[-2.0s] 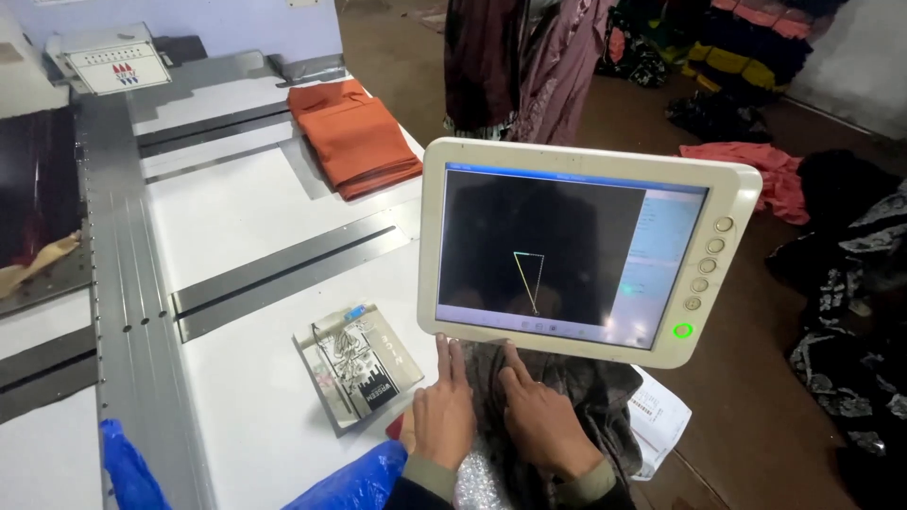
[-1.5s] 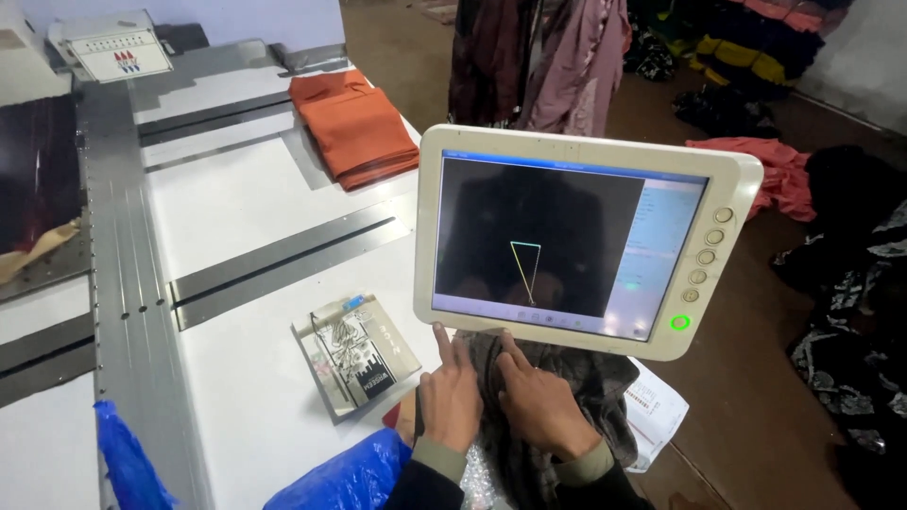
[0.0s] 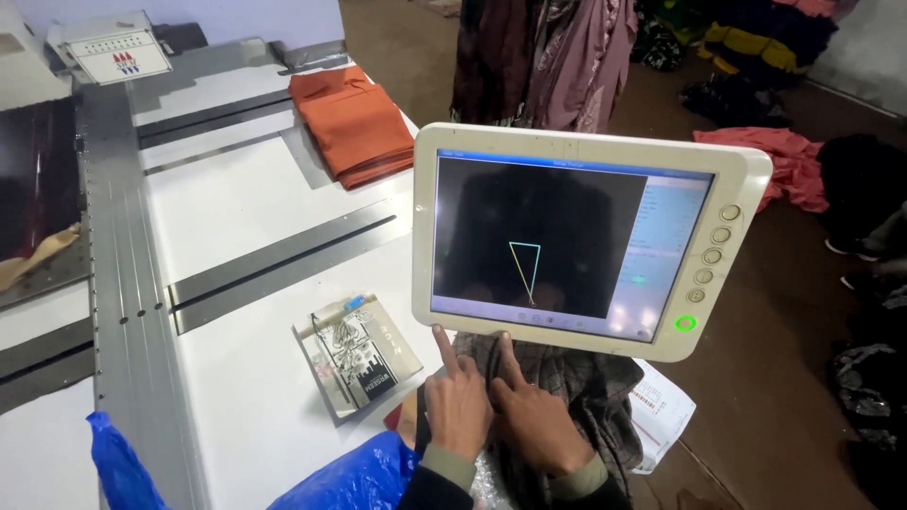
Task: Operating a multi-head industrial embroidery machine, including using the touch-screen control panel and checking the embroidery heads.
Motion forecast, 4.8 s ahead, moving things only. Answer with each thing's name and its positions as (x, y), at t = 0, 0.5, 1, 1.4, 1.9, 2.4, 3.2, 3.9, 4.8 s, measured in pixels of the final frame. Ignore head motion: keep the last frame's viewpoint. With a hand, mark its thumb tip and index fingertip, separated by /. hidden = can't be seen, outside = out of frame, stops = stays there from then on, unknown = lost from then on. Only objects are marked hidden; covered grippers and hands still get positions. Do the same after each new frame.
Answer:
left hand: (478, 385)/(459, 369) (478, 379)/(459, 371) (455, 391)/(458, 377) (448, 394)/(460, 386) (438, 391)/(456, 336) (443, 387)/(439, 334) (451, 389)/(457, 384) (450, 386)/(458, 386) (457, 390)/(460, 386)
right hand: (493, 411)/(503, 411) (499, 408)/(496, 400) (493, 406)/(501, 400) (488, 394)/(495, 394) (478, 384)/(473, 374) (468, 373)/(464, 370) (492, 374)/(494, 374) (494, 382)/(494, 377) (497, 397)/(502, 396)

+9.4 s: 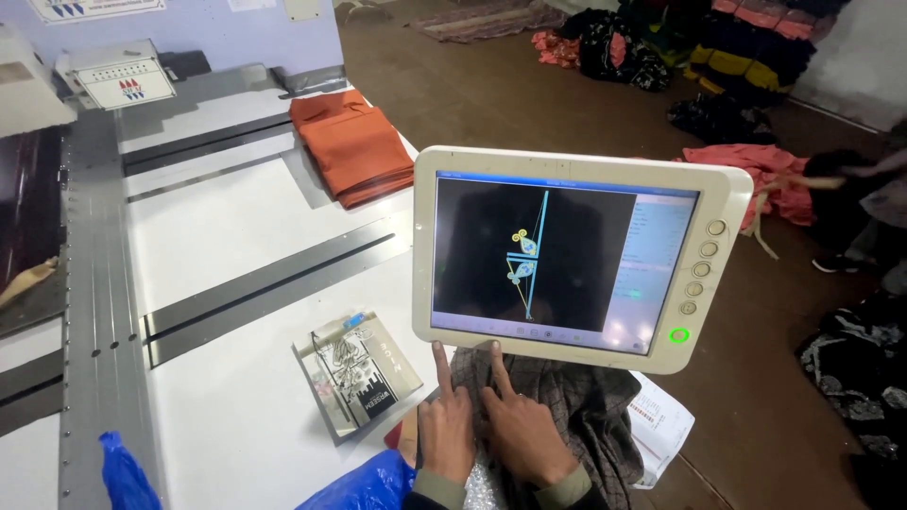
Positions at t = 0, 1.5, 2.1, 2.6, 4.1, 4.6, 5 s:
left hand: (452, 410)/(458, 405) (454, 413)/(459, 405) (452, 414)/(459, 404) (454, 415)/(460, 368) (440, 418)/(456, 381) stops
right hand: (493, 414)/(494, 416) (489, 410)/(494, 419) (496, 419)/(496, 414) (539, 420)/(556, 414) (611, 412)/(632, 423) (615, 407)/(626, 409) (618, 405)/(625, 405)

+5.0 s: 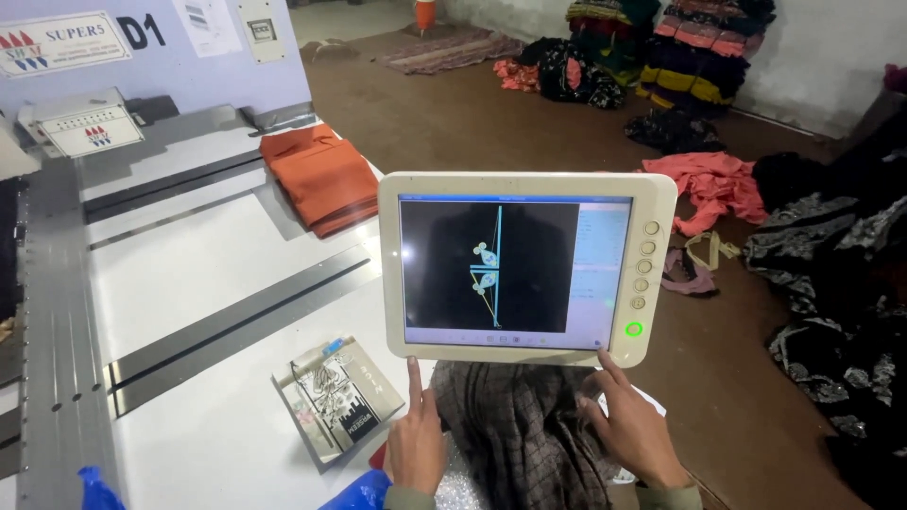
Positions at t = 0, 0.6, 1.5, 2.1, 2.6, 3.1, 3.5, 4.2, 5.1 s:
left hand: (422, 433)/(428, 389) (420, 429)/(427, 395) (420, 422)/(430, 408) (428, 428)/(410, 366) (423, 417)/(408, 364) (426, 419)/(408, 362) (423, 421)/(432, 419) stops
right hand: (579, 400)/(587, 399) (548, 414)/(563, 408) (462, 412)/(460, 407) (420, 343)/(419, 325) (435, 400)/(442, 394) (444, 405)/(436, 390) (466, 422)/(473, 405) (461, 410)/(465, 399) (456, 403)/(461, 392)

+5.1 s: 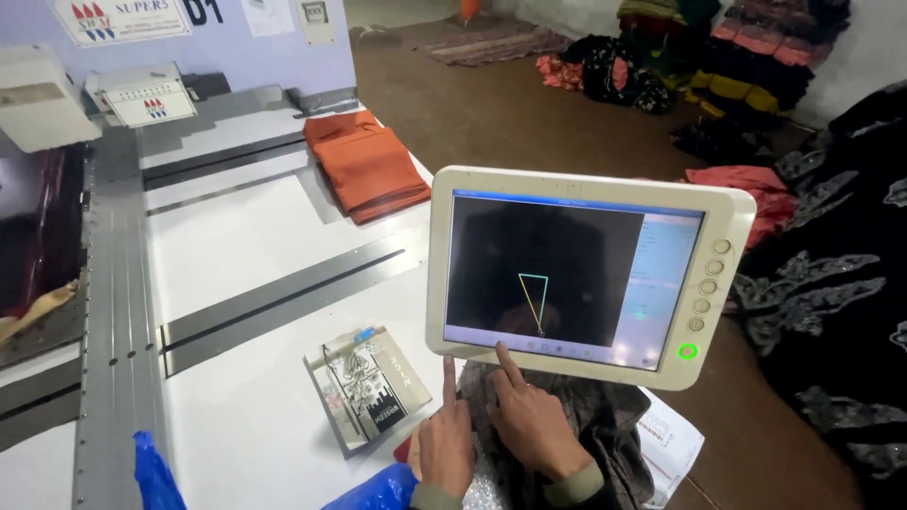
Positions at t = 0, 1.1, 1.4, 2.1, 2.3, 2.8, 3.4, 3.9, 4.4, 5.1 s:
right hand: (493, 405)/(498, 395) (502, 429)/(509, 417) (501, 431)/(512, 422) (498, 432)/(513, 431) (493, 434)/(512, 431) (493, 433)/(516, 433) (496, 434)/(514, 433) stops

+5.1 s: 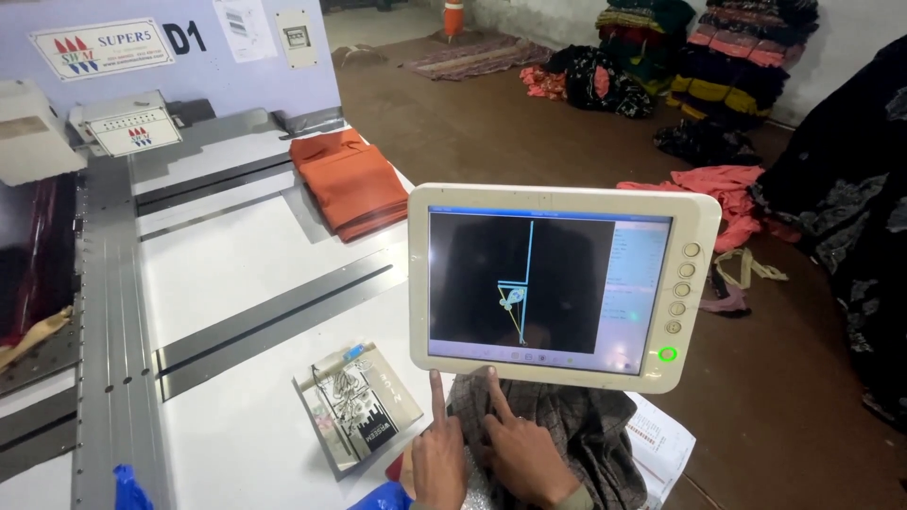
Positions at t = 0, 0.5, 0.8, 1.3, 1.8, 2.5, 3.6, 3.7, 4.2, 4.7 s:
right hand: (486, 449)/(499, 447) (486, 448)/(498, 446) (493, 444)/(500, 445) (488, 444)/(500, 448) (496, 444)/(498, 447) (486, 443)/(497, 447) (495, 459)/(503, 442) (497, 458)/(503, 438) (508, 451)/(517, 435) (557, 445)/(571, 431)

